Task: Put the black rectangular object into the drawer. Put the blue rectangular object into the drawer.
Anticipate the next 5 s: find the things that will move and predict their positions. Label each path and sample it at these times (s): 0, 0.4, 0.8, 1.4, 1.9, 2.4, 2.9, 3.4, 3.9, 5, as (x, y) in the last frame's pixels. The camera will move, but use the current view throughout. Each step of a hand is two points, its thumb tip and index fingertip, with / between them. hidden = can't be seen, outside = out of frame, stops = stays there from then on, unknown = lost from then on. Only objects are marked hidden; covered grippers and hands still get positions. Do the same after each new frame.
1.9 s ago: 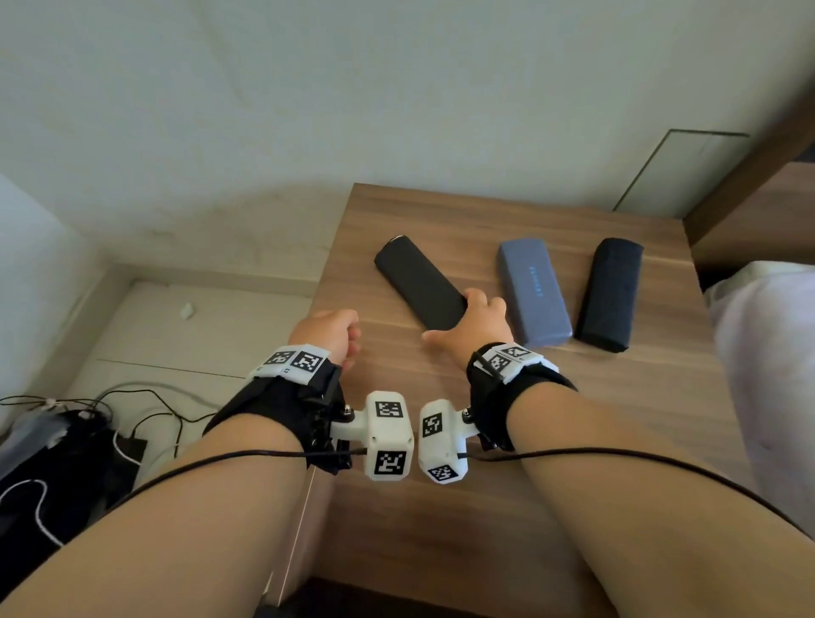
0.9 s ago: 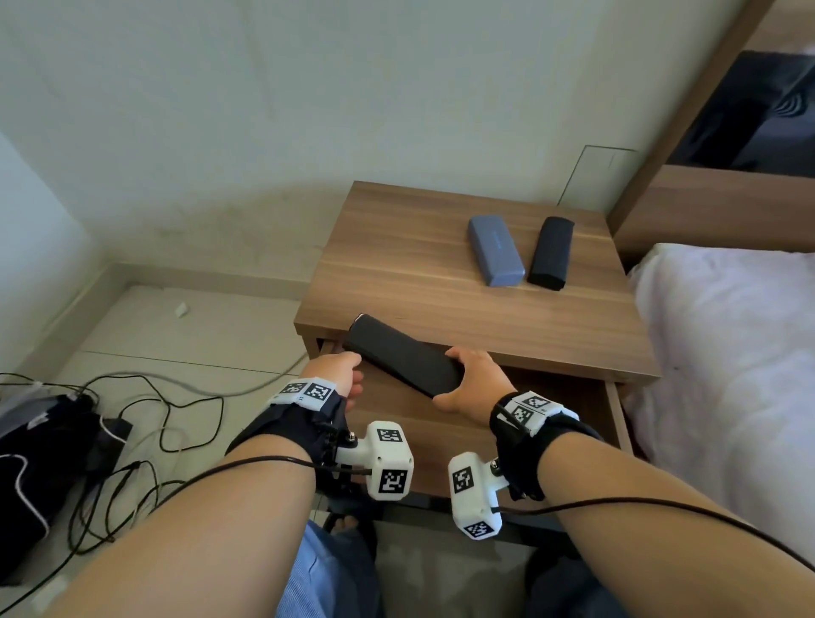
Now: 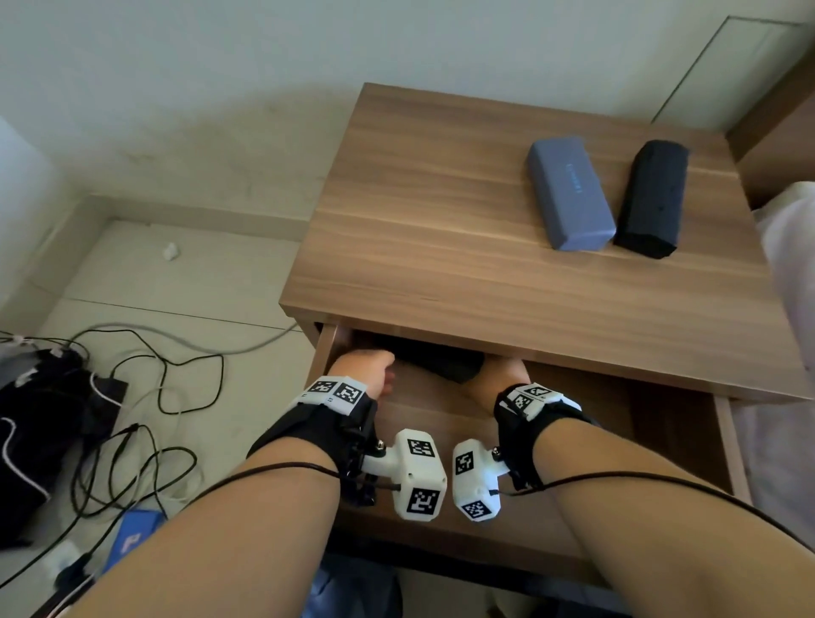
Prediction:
flat black glasses case: (427, 356) (410, 348) (420, 352) stops
blue glasses case: (570, 194) (570, 194) (570, 194) (570, 194) (564, 187) (543, 206) (437, 320) (428, 374) (426, 381) (406, 371)
left hand: (388, 354)/(392, 362) (390, 353)/(391, 360) (399, 352)/(403, 362) (406, 301)/(410, 303) (398, 275)/(410, 275) (402, 281)/(412, 278) (364, 361)/(367, 363) (360, 396)/(364, 396) (369, 378)/(369, 382) (384, 363)/(385, 366)
right hand: (462, 379)/(470, 387) (467, 370)/(467, 374) (458, 384)/(456, 373) (516, 279)/(529, 263) (556, 233)/(610, 212) (551, 251)/(600, 234) (487, 411)/(496, 342) (477, 460)/(479, 387) (464, 427)/(468, 373) (471, 391)/(465, 371)

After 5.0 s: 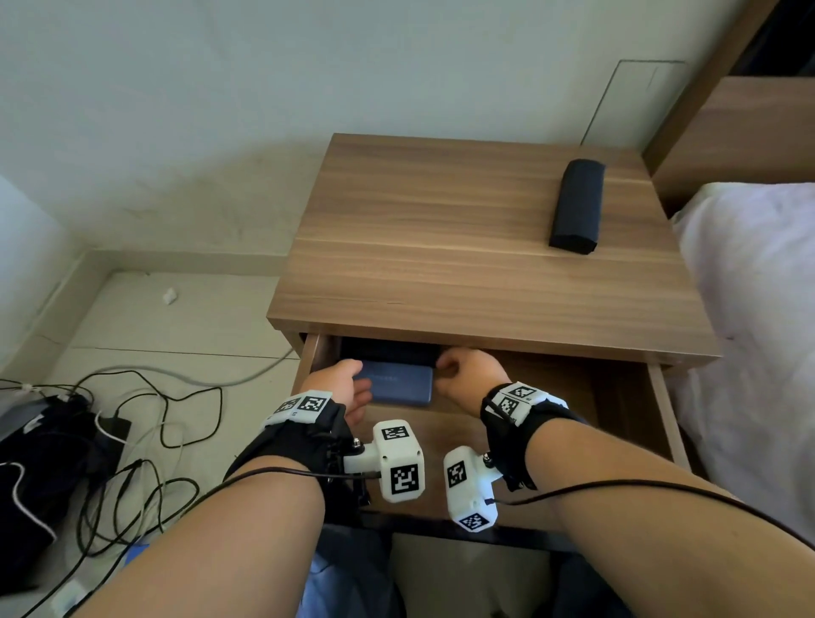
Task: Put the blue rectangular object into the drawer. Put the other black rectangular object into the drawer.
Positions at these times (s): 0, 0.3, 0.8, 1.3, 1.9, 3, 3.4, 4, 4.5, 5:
angular black glasses case: (577, 205) (577, 205) (577, 205) (580, 196) (547, 216) (390, 377) (413, 417) (391, 420) (386, 421) (390, 437)
left hand: (360, 362)/(364, 367) (376, 348)/(378, 356) (423, 283)/(421, 289) (427, 276)/(430, 282) (425, 277)/(423, 289) (361, 362)/(351, 361) (357, 397)/(356, 412) (358, 399)/(354, 415) (362, 400)/(362, 417) (366, 416)/(360, 430)
right hand: (441, 382)/(436, 367) (451, 372)/(443, 359) (507, 286)/(513, 262) (549, 228)/(603, 205) (541, 251)/(583, 230) (432, 376)/(437, 370) (442, 407)/(449, 395) (415, 418)/(428, 420) (429, 410)/(442, 399) (441, 463)/(451, 443)

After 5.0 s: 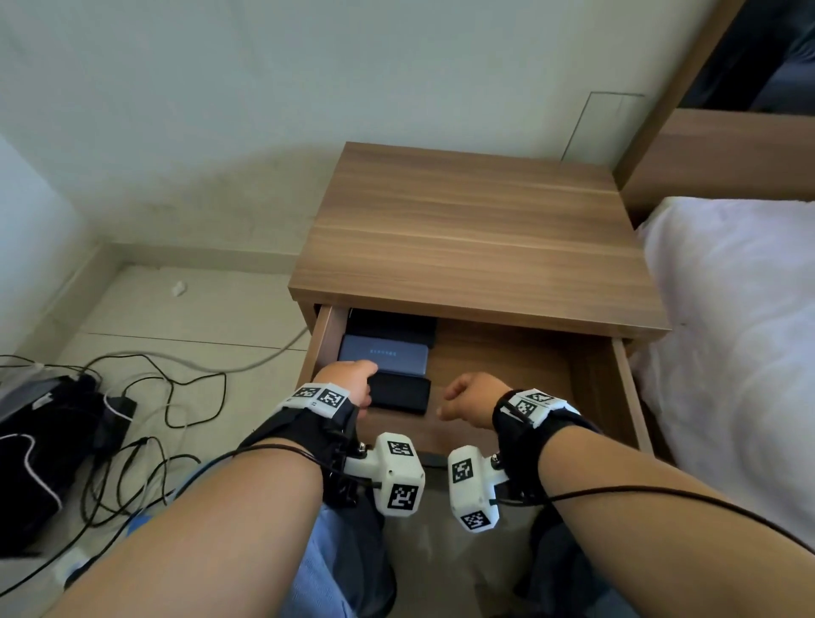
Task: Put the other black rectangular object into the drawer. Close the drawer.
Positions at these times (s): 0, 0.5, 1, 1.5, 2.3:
wooden nightstand drawer: (471, 385) (471, 385) (473, 389) (472, 360) (466, 337)
left hand: (373, 368)/(369, 375) (375, 376)/(369, 384) (373, 380)/(368, 391) (380, 351)/(377, 353) (378, 325)/(374, 331)
right hand: (435, 413)/(444, 401) (435, 454)/(445, 427) (454, 477)/(447, 430) (460, 399)/(453, 364) (473, 331)/(470, 294)

